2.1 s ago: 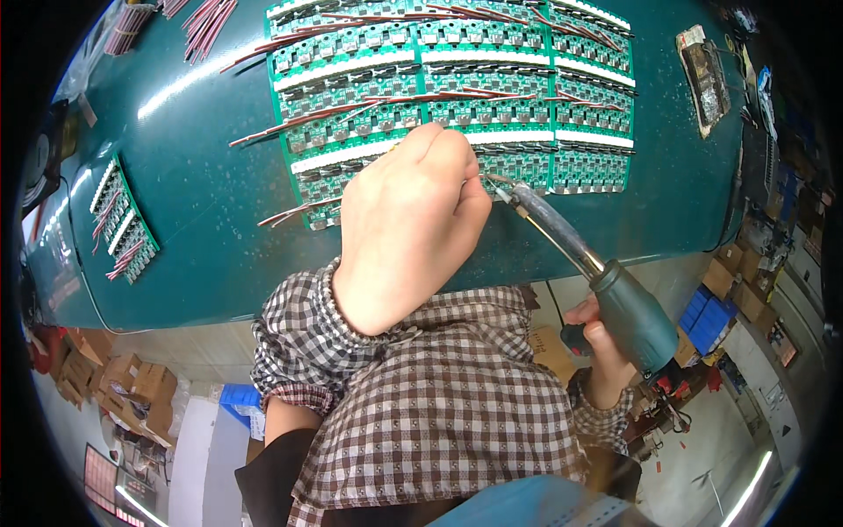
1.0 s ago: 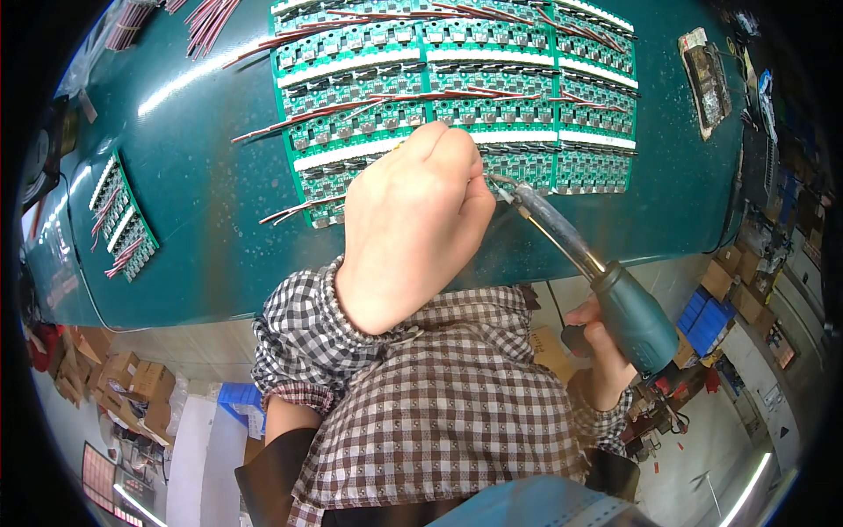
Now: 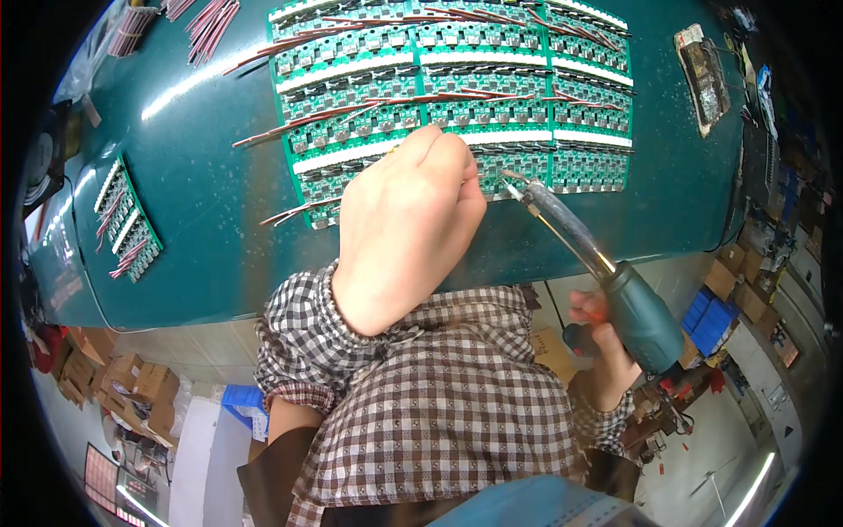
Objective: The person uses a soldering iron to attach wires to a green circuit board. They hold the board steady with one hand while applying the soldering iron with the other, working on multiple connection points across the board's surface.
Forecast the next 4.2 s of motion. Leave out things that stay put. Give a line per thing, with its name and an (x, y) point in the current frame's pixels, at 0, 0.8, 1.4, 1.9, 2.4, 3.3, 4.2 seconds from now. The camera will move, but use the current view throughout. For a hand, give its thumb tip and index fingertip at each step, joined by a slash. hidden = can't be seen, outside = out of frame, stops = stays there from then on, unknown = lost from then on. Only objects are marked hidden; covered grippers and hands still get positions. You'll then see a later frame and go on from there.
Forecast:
green soldering gun: (620, 283) (612, 282) (611, 281) (609, 281) (620, 280) (685, 251) (679, 248)
left hand: (457, 181)/(457, 176) (462, 180)/(461, 176) (464, 180)/(464, 177) (466, 179)/(464, 175) (469, 180)/(467, 175) outside outside
right hand: (592, 328)/(597, 292) (578, 332)/(589, 298) (588, 323)/(587, 306) (589, 320)/(587, 302) (597, 325)/(596, 302) (676, 282)/(661, 254) (668, 275)/(653, 253)

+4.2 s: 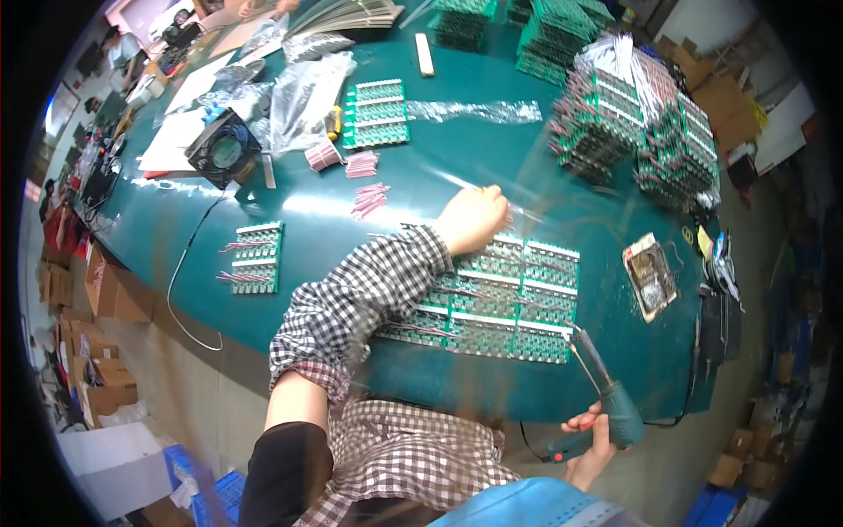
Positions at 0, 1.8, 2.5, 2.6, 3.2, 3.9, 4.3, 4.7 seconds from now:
green soldering gun: (614, 397) (600, 412) (591, 412) (588, 412) (566, 412) (558, 415) stops
left hand: (501, 220)/(494, 212) (465, 343)/(467, 338) (475, 340)/(472, 335) stops
right hand: (603, 415)/(595, 405) (587, 437)/(584, 417) (577, 432)/(576, 417) (574, 434)/(572, 418) (545, 435)/(550, 424) (523, 443)/(549, 424) stops

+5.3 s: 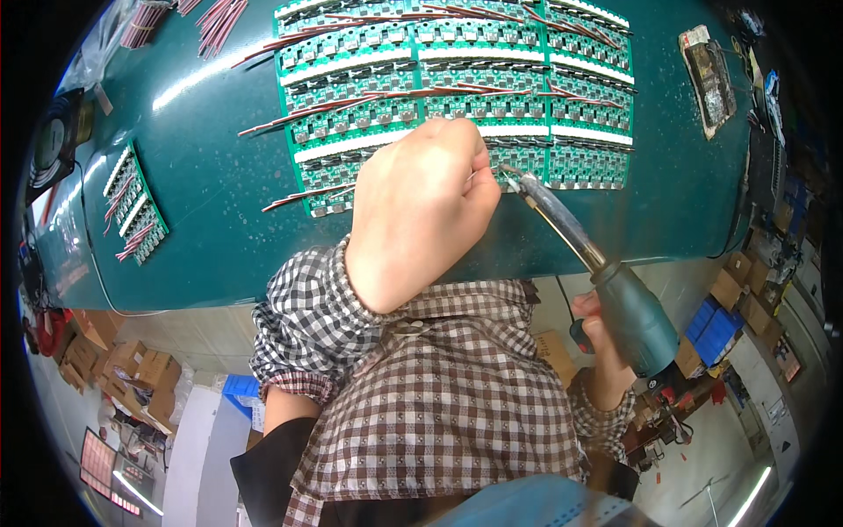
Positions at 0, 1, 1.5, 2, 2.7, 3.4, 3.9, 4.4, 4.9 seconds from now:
right hand: (570, 322)/(602, 287) (573, 323)/(603, 287) (571, 321)/(602, 286) (594, 315)/(598, 297) (594, 315)/(601, 290) (604, 318)/(604, 287) (596, 317)/(593, 295) stops

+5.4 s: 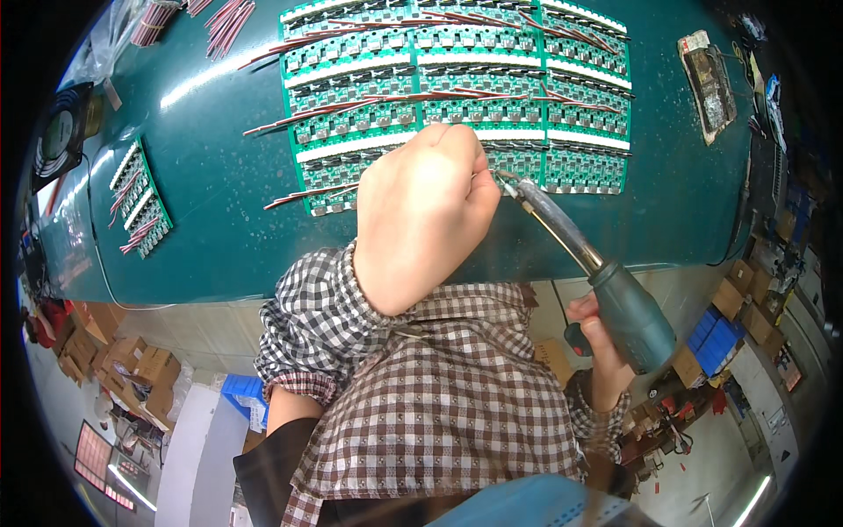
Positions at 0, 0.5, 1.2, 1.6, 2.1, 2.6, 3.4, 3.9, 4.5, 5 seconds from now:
green soldering gun: (610, 282) (609, 282) (612, 283) (608, 283) (609, 283) (766, 330) (671, 300) (647, 301) (636, 289) (622, 280)
thin red and white wire: (476, 174) (474, 173) (474, 173) (473, 173) (461, 174) (448, 175) hidden hidden hidden hidden
right hand: (588, 316)/(589, 295) (586, 318)/(591, 294) (589, 318)/(589, 301) (568, 324)/(603, 282) (574, 324)/(598, 287) (740, 326)/(746, 302) (662, 335)/(637, 297) (637, 338)/(611, 300) (623, 323)/(613, 288) (607, 316)/(596, 293)

